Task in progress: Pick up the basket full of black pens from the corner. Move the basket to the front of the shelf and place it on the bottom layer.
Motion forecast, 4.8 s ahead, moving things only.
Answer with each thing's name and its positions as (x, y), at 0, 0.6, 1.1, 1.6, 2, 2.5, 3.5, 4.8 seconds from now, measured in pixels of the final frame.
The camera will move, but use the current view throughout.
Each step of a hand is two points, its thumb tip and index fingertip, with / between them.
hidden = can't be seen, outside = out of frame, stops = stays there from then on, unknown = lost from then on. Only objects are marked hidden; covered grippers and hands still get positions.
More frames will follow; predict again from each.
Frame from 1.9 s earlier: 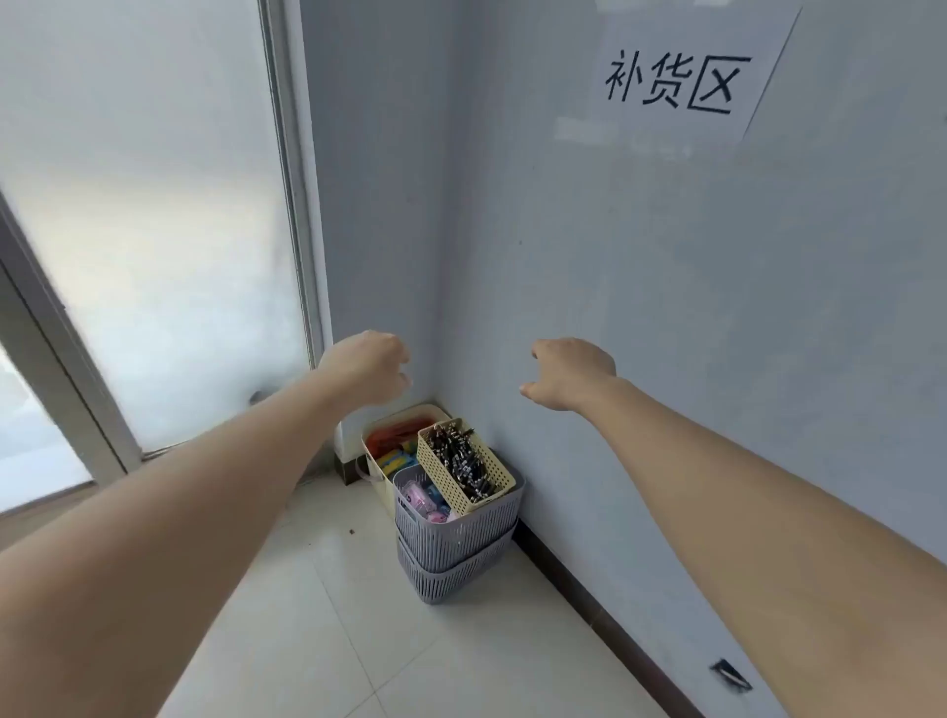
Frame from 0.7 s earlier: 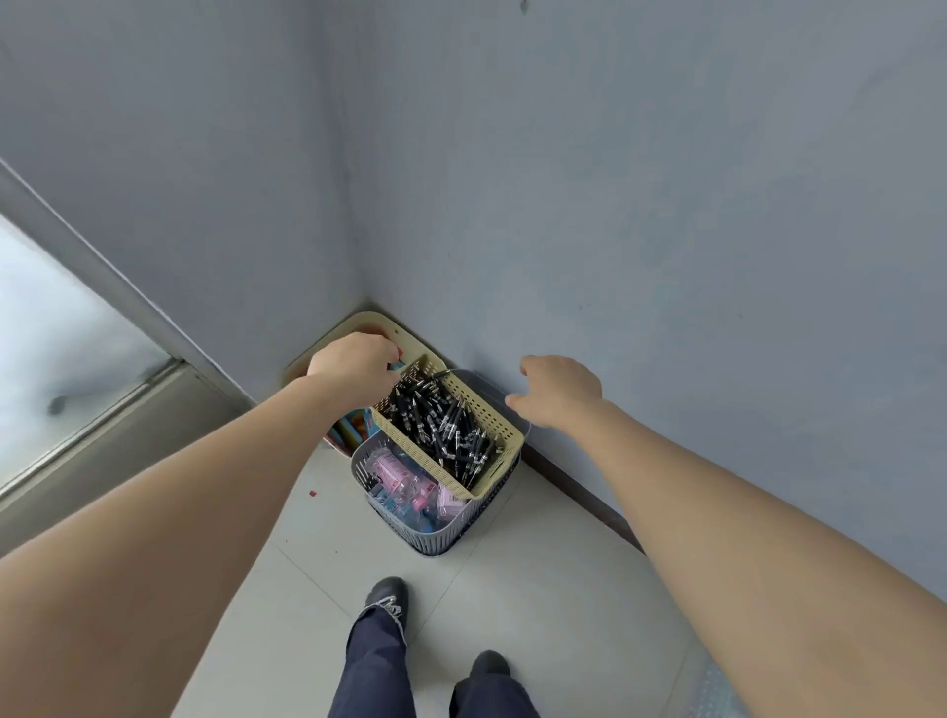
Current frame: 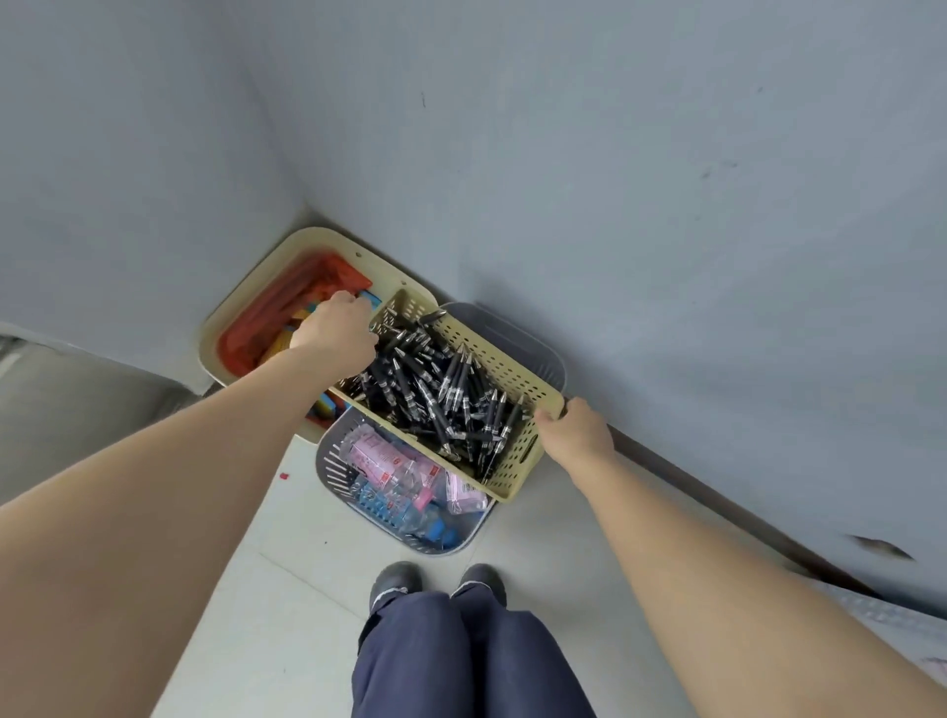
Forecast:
beige perforated basket of black pens: (444, 392) (441, 389) (450, 326) (497, 244) (719, 349) hidden hidden hidden
left hand: (369, 331)/(358, 308) (358, 320)/(360, 311) (279, 232)/(292, 214) outside/(101, 72) unknown
right hand: (540, 407)/(566, 409) (541, 434)/(528, 428) (642, 316)/(609, 342) outside/(874, 195) unknown

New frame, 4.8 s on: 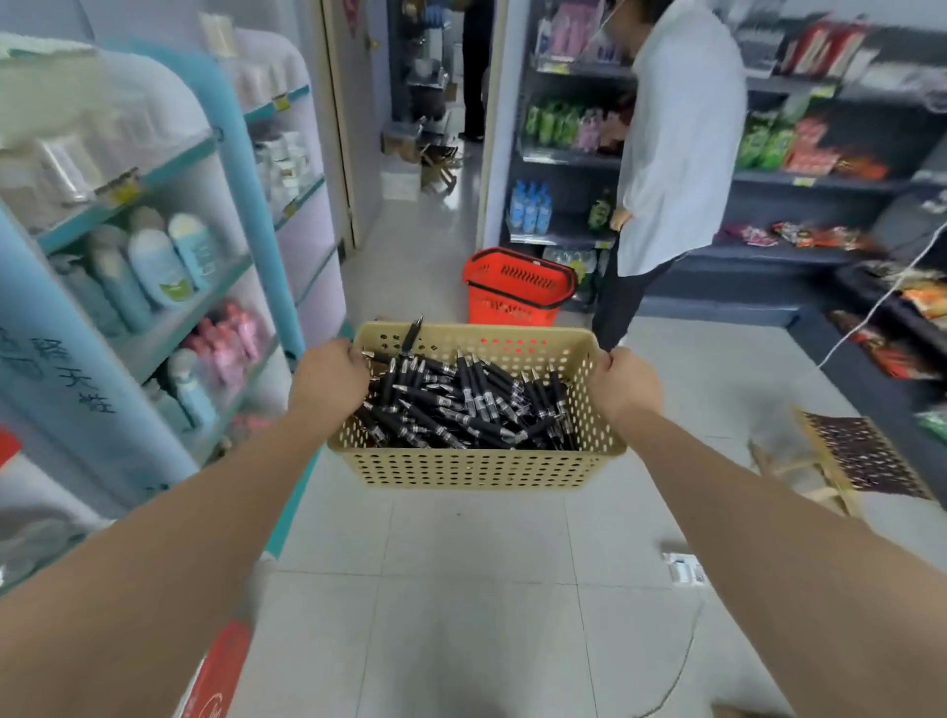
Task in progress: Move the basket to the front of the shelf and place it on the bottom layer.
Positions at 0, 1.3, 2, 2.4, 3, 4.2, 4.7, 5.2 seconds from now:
beige perforated basket of black pens: (473, 407) (782, 285) outside outside outside outside outside outside
left hand: (350, 347)/(353, 367) (726, 225)/(722, 237) (900, 232)/(894, 242) outside outside outside outside outside
right hand: (607, 348)/(607, 368) (905, 285)/(896, 304) outside outside outside outside outside outside

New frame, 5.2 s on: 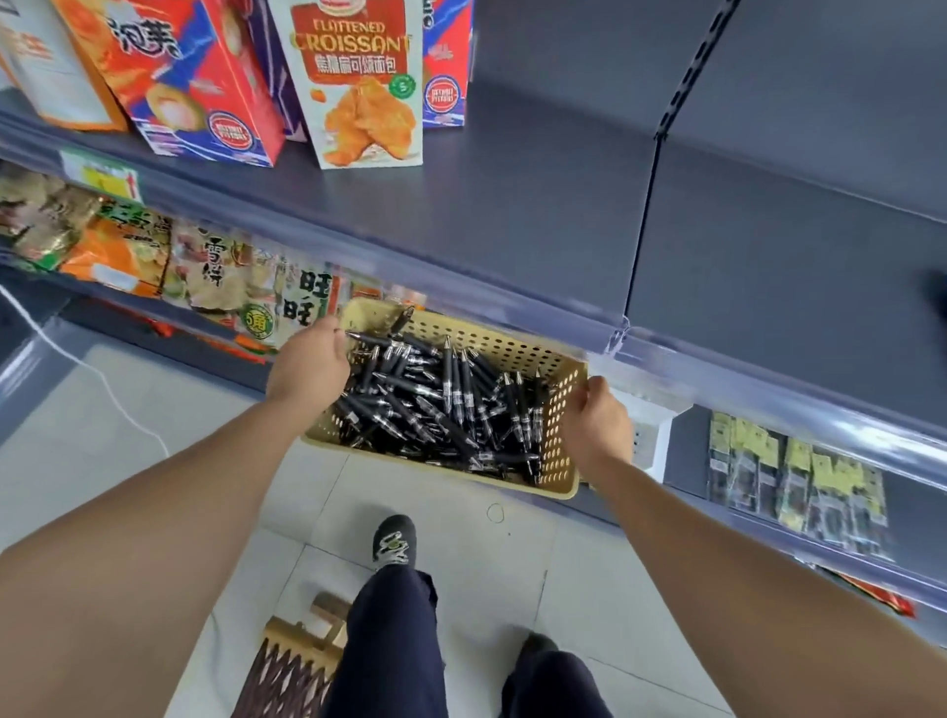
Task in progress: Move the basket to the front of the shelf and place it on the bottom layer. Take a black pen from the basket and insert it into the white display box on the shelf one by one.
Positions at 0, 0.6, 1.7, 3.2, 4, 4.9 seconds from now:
beige perforated basket of black pens: (450, 400) (464, 359) (455, 360) (464, 350) (464, 354) (486, 357)
left hand: (334, 329)/(334, 340) (376, 296)/(374, 301) (378, 296)/(378, 303) (435, 349)/(420, 315) (463, 373)/(438, 379) (431, 350)/(459, 307)
right hand: (584, 384)/(578, 399) (571, 365)/(562, 372) (557, 365)/(550, 355) (520, 359)/(515, 364) (520, 349)/(517, 357) (541, 355)/(542, 317)

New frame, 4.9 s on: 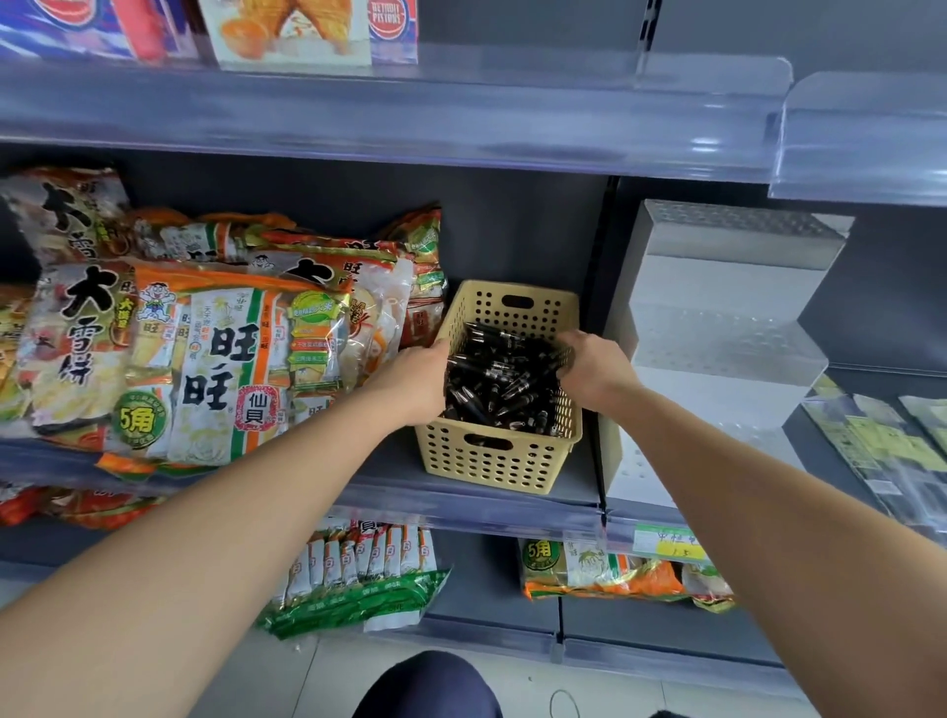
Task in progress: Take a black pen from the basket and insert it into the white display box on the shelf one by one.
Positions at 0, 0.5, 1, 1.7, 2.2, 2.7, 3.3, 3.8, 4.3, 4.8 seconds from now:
bunch of black pens: hidden hidden (519, 383) (505, 327) (502, 318) (494, 314) (497, 321) (494, 322) (497, 326) (486, 289)
left hand: (418, 392)/(447, 329) (497, 372)/(494, 353) (538, 411)/(507, 368) (521, 350)/(504, 326) (527, 332)/(528, 329) (517, 345)/(524, 326) (515, 354)/(529, 335) (516, 354)/(523, 334) (512, 365)/(521, 342) (521, 302)/(516, 298)
right hand: (576, 372)/(559, 327) (571, 390)/(563, 394) (566, 387)/(559, 383) (548, 353)/(539, 350) (559, 321)/(540, 330) (539, 303)/(530, 300) (519, 272)/(558, 239) (524, 265)/(538, 263) (591, 219)/(598, 238) (541, 295)/(538, 292)

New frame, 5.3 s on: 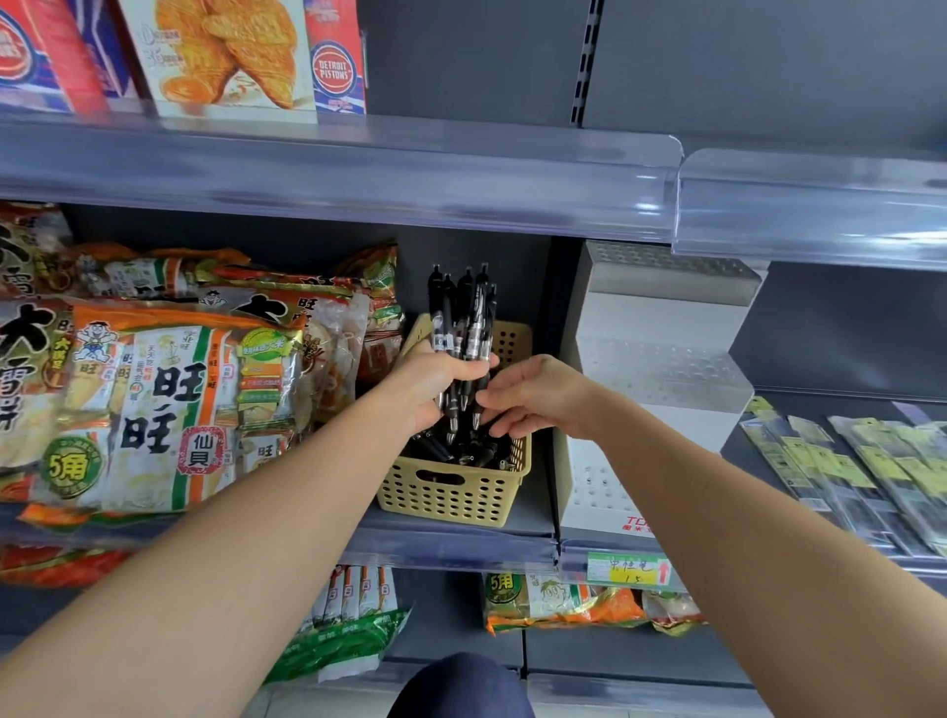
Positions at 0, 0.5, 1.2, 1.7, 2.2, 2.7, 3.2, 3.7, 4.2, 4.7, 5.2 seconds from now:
bunch of black pens: (463, 343) (491, 365) (535, 358) (531, 367) (558, 358) (595, 359) (593, 361) (625, 366) (656, 367) (665, 369) (658, 365)
black retractable pen: hidden hidden hidden (674, 350) (713, 434) (727, 419) (778, 340) (796, 310) (803, 302) (789, 312) (780, 327)
left hand: (490, 372)/(488, 353) (512, 399)/(521, 383) (540, 413)/(550, 386) (557, 397)/(557, 368) (592, 369)/(583, 344) (615, 375)/(612, 345) (608, 372)/(609, 354) (641, 375)/(641, 362) (673, 377)/(675, 365) stops
right hand: (474, 400)/(479, 404) (495, 302)/(496, 282) (585, 269)/(595, 262) (678, 330)/(700, 334) (595, 421)/(608, 410) (621, 379)/(623, 368) (689, 335)/(699, 331) (744, 315)/(739, 308) (749, 303)/(740, 294) (740, 319)/(743, 304) (730, 342)/(719, 334)

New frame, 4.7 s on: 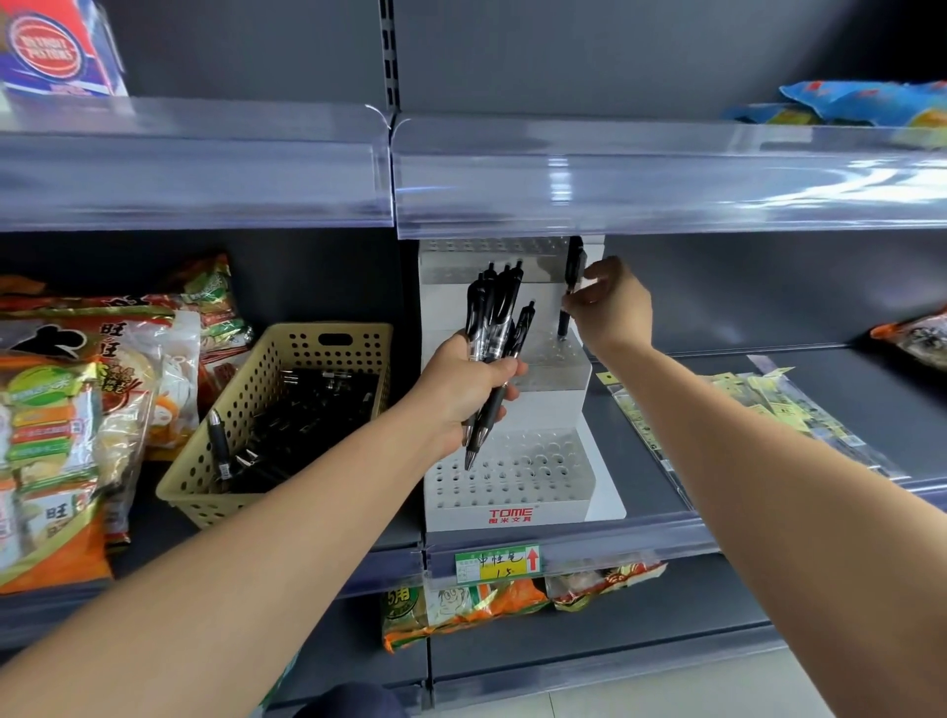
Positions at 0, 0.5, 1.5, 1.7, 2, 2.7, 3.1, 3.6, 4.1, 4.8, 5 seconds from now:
bunch of black pens: (491, 357) (483, 354) (480, 344) (474, 342) (462, 344) (446, 351) stops
black retractable pen: hidden hidden (500, 352) (507, 341) (501, 342) (514, 324) (544, 292) (558, 285) (553, 292) (550, 304) (550, 304)
left hand: (510, 364)/(506, 349) (503, 366)/(503, 347) (504, 340)/(498, 331) (486, 345)/(472, 332) (485, 308)/(483, 341) (483, 338)/(478, 350) (480, 342)/(472, 348) (484, 346)/(477, 352) (482, 345)/(472, 349) (481, 348)/(463, 351) (479, 347)/(462, 350)
right hand: (575, 296)/(578, 281) (571, 320)/(561, 313) (492, 327)/(509, 340) (500, 306)/(512, 317) (491, 303)/(509, 314) (507, 291)/(515, 293) (543, 271)/(547, 260) (563, 264)/(562, 260) (555, 282)/(551, 287) (551, 299)/(562, 326) (549, 300)/(560, 324)

